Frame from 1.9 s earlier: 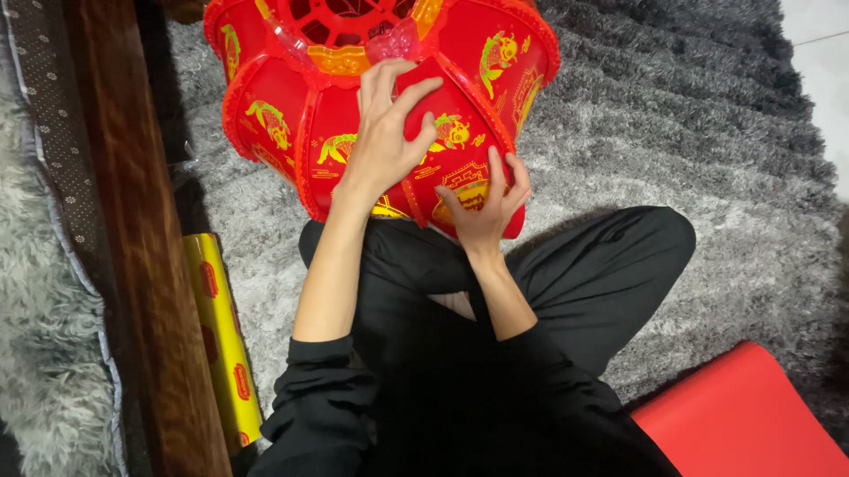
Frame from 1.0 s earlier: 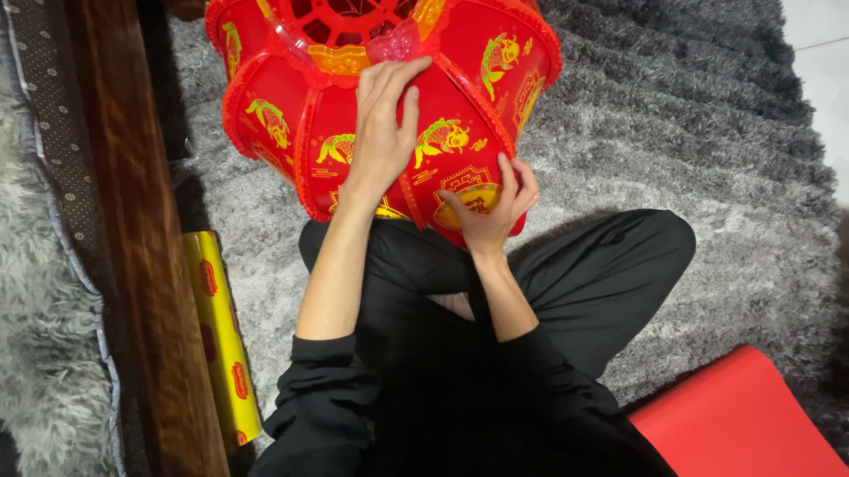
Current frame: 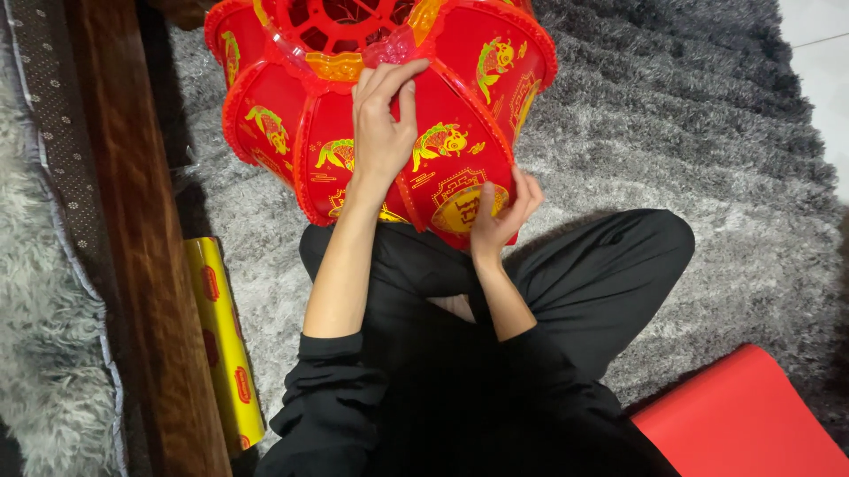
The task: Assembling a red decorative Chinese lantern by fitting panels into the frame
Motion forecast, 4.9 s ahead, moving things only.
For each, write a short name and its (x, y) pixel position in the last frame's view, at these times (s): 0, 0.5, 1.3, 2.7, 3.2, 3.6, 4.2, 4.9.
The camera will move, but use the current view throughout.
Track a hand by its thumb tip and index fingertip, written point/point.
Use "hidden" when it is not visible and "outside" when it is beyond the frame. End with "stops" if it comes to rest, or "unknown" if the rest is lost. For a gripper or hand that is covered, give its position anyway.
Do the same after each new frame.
left hand: (413, 88)/(426, 64) (410, 90)/(425, 65) (408, 92)/(424, 68) (416, 92)/(430, 63) (418, 94)/(453, 79) (451, 125)/(447, 75) (452, 117)/(448, 73) (449, 107)/(455, 74)
right hand: (487, 185)/(514, 169) (487, 183)/(509, 173) (475, 187)/(499, 172) (464, 187)/(499, 165) (457, 192)/(498, 165) (451, 195)/(496, 165) (451, 193)/(498, 167) (468, 189)/(506, 174)

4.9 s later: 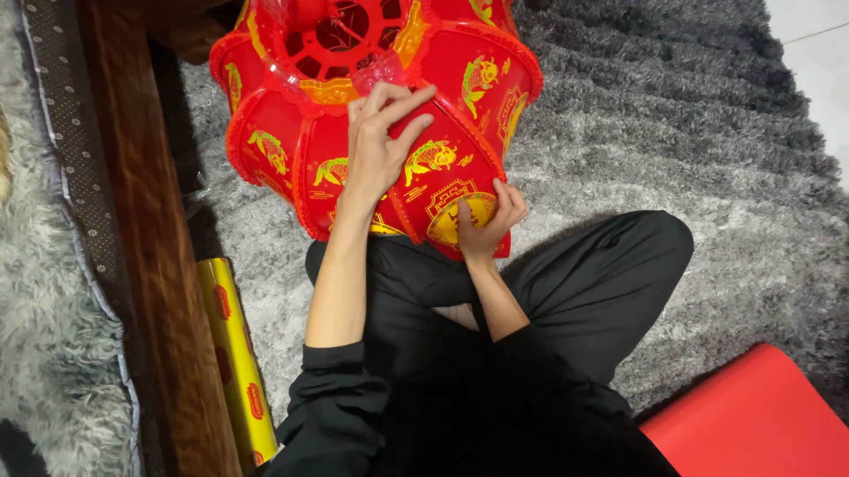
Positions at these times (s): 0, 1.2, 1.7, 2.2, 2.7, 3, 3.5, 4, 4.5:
left hand: (431, 122)/(434, 91) (433, 127)/(423, 95) (431, 126)/(434, 107) (441, 127)/(440, 108) (444, 138)/(443, 112) (443, 135)/(440, 110) (442, 136)/(436, 110) (441, 137)/(424, 93) (442, 132)/(434, 97)
right hand: (461, 199)/(496, 182) (461, 199)/(498, 181) (446, 210)/(497, 182) (440, 212)/(488, 184) (493, 198)/(504, 194) (504, 201)/(505, 198) (496, 205)/(490, 200) stops

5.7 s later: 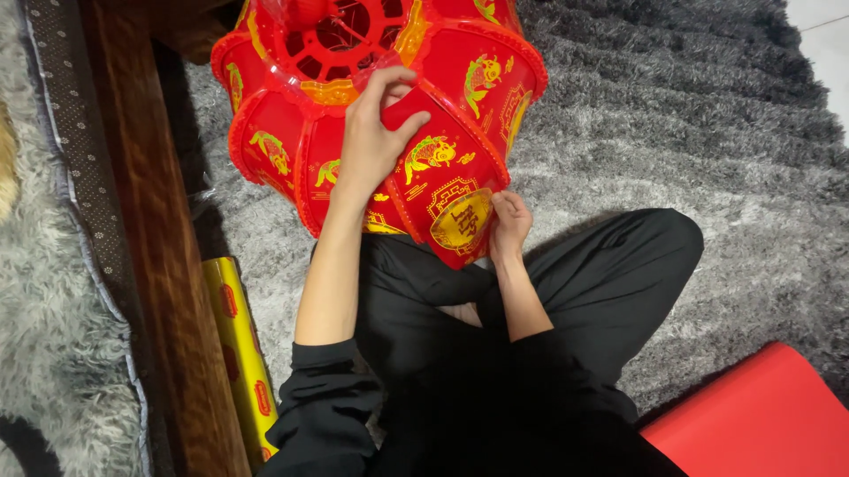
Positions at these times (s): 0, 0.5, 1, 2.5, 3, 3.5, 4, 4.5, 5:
red lantern panel with gold fish and emblem: (442, 172) (442, 175) (440, 174) (428, 179) (429, 179) (424, 178) (420, 175) (416, 169) (425, 168)
large red Chinese lantern frame: (378, 111) (380, 114) (377, 112) (356, 111) (360, 113) (358, 112) (353, 110) stops
left hand: (425, 121)/(413, 76) (420, 107)/(418, 78) (391, 124)/(378, 88) (404, 192)/(370, 169) (415, 215)/(391, 202) (412, 233)/(392, 229) (405, 229)/(382, 222) (405, 228)/(383, 223) (422, 245)/(426, 240)
right hand: (499, 198)/(500, 193) (496, 203)/(506, 195) (495, 198)/(505, 194) (397, 124)/(389, 90) (402, 112)/(398, 88) (403, 109)/(396, 82) (398, 105)/(391, 79) (396, 97)/(388, 73) (400, 98)/(393, 77)

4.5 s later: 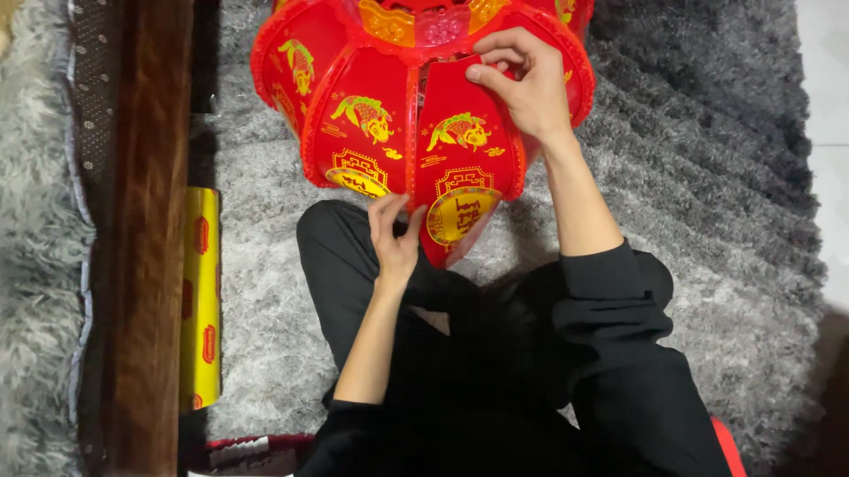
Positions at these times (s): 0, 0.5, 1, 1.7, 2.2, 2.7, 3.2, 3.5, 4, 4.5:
large red Chinese lantern frame: (421, 66) (419, 73) (422, 72) (428, 83) (437, 81) (435, 80) (434, 78) stops
left hand: (423, 210)/(406, 198) (427, 233)/(431, 230) (429, 244)/(427, 228) (428, 237)/(424, 232) (430, 249)/(427, 241) (432, 235)/(424, 231) (430, 234)/(424, 230) (426, 235)/(421, 232) (428, 233)/(422, 233) (444, 227)/(441, 207)
right hand: (474, 77)/(477, 50) (475, 80)/(479, 57) (476, 80)/(480, 58) (476, 90)/(474, 82) (480, 87)/(478, 76) (480, 85)/(479, 73) (477, 78)/(476, 66) (476, 88)/(475, 76) (464, 114)/(474, 83) (467, 114)/(476, 88)

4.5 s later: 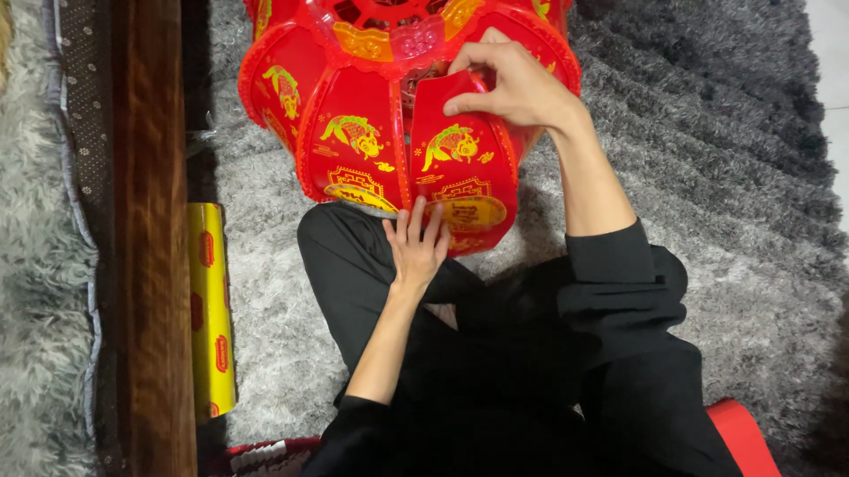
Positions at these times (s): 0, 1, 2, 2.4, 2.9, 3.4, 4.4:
left hand: (443, 224)/(438, 204) (467, 197)/(452, 157) (418, 196)/(396, 173) (420, 198)/(398, 174) (410, 116)/(406, 94) (419, 109)/(407, 123) (415, 111)/(409, 118)
right hand: (449, 110)/(456, 83) (453, 98)/(449, 76) (452, 100)/(446, 78) (451, 96)/(446, 76) (451, 94)/(468, 84) (454, 94)/(475, 87) (506, 193)/(507, 187)

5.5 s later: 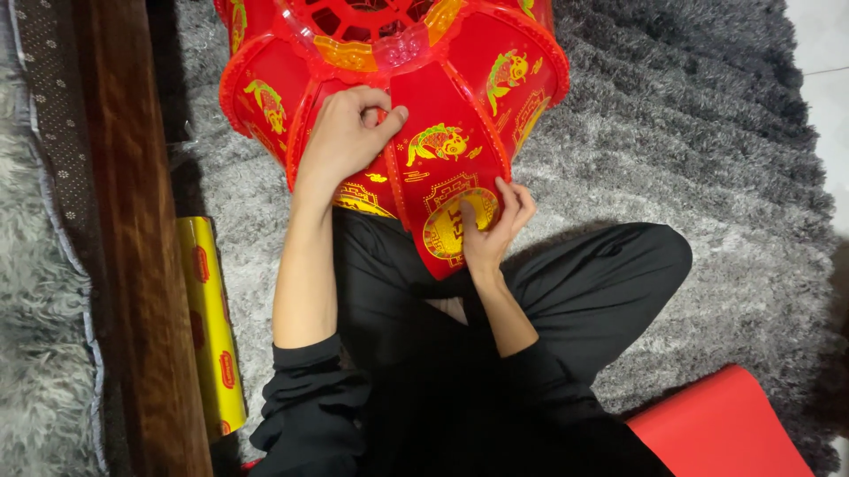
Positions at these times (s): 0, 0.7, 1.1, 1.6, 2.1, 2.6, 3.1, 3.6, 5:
left hand: (400, 115)/(389, 125) (399, 119)/(387, 127) (399, 120)/(386, 127) (400, 117)/(386, 129) (401, 118)/(386, 130) (398, 120)/(378, 133) (396, 120)/(378, 128) (400, 119)/(394, 128) (415, 104)/(387, 101)
right hand: (465, 204)/(498, 181) (437, 193)/(462, 142) (448, 192)/(470, 153) (504, 205)/(496, 200) (497, 218)/(497, 203) (500, 223)/(502, 214) (489, 206)/(488, 195) (491, 200)/(489, 189) (493, 198)/(489, 189)

